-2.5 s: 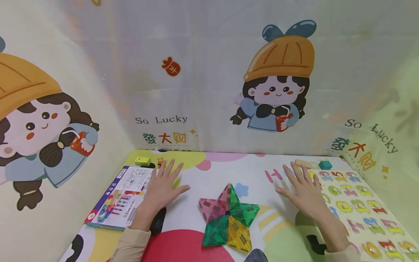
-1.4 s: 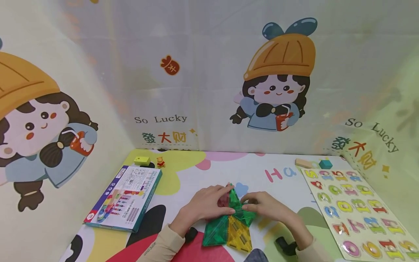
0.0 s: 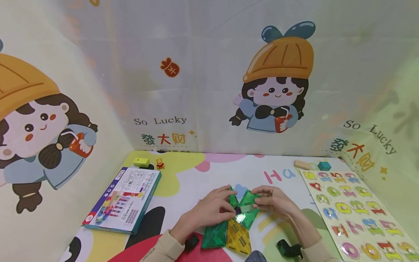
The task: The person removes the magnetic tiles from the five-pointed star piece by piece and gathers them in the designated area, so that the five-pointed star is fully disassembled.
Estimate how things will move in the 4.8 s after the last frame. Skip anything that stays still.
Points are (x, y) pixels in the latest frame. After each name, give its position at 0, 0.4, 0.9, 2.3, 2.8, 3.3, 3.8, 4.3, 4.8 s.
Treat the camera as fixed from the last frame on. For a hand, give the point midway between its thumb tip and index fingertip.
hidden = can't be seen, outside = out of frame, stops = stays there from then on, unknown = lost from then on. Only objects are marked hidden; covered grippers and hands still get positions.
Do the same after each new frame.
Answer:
green triangular magnetic tile: (247, 200) (258, 169) stops
green triangular magnetic tile: (248, 219) (248, 219) (248, 219) (247, 218) (259, 188) (261, 178) stops
right hand: (254, 198) (264, 169) (259, 183) (255, 218) (267, 185) (270, 175) (265, 188) (243, 208) (242, 211)

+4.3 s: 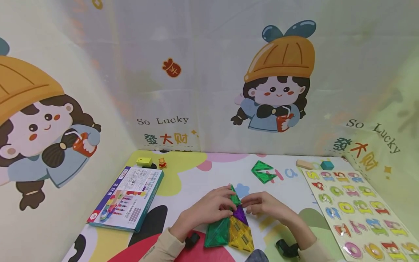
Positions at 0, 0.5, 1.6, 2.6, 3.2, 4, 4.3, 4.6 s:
purple triangular magnetic tile: (240, 215) (239, 215) (244, 216) (268, 197) (268, 196) stops
left hand: (235, 215) (236, 215) (240, 211) (229, 196) (228, 197) (229, 200) stops
right hand: (245, 207) (243, 210) (242, 215) (275, 195) (241, 196) (234, 196) (237, 195) (239, 194)

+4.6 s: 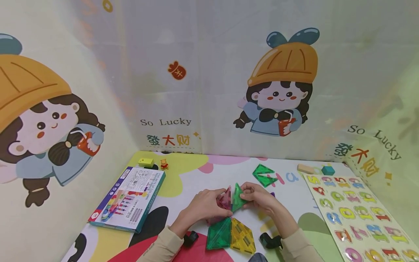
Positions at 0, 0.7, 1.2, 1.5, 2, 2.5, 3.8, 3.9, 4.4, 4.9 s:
green triangular magnetic tile: (238, 199) (235, 172) (235, 168) stops
pink triangular magnetic tile: (227, 199) (225, 199) (224, 199) (225, 200) (225, 199) (225, 199) (228, 180) stops
right hand: (240, 196) (236, 168) (237, 160) (234, 184) (229, 203) (230, 202) (234, 180) (235, 180) (235, 204) (232, 204)

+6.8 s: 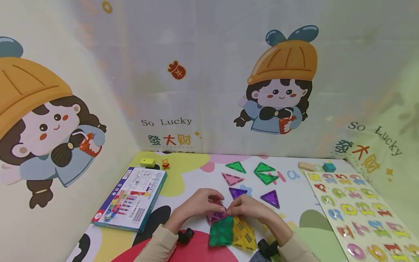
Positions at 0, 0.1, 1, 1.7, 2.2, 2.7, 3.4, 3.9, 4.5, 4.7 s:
pink triangular magnetic tile: (217, 210) (217, 211) (217, 210) (217, 209) (216, 205) (203, 179) (199, 175) stops
left hand: (225, 207) (224, 207) (224, 210) (223, 206) (221, 202) (207, 179) (202, 192) (208, 214) stops

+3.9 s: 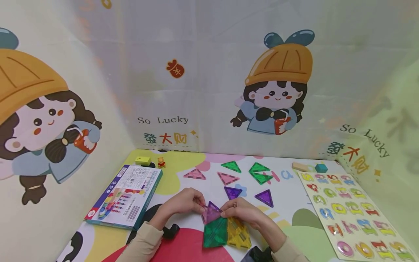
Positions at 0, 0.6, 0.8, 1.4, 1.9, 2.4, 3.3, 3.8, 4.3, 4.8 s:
pink triangular magnetic tile: (208, 214) (210, 214) (210, 213) (210, 211) (201, 190) (197, 187) stops
purple triangular magnetic tile: (213, 211) (213, 211) (213, 211) (213, 211) (213, 211) (213, 211) (216, 211) (211, 202) stops
left hand: (204, 212) (204, 211) (203, 210) (204, 207) (194, 189) (188, 185) (213, 204) (205, 200) (205, 202) (218, 230)
right hand: (220, 216) (221, 214) (222, 213) (223, 214) (224, 215) (223, 215) (226, 220) (224, 221) (226, 222) (229, 226)

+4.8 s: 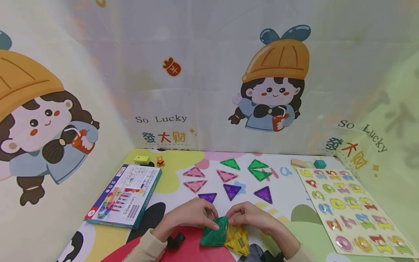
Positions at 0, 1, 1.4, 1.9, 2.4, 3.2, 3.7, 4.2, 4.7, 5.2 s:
green triangular magnetic tile: (210, 230) (211, 229) (211, 230) (207, 218) (171, 202) stops
green triangular magnetic tile: (216, 239) (217, 239) (218, 239) (216, 237) (215, 237) (216, 229) (220, 223) (219, 218) (198, 206) (182, 209)
left hand: (217, 227) (218, 227) (218, 227) (211, 213) (173, 199) (210, 223) (212, 225) (207, 218) (189, 206) (173, 213)
right hand: (228, 223) (225, 222) (225, 222) (225, 223) (225, 222) (226, 218) (228, 214) (228, 215) (228, 218) (228, 219)

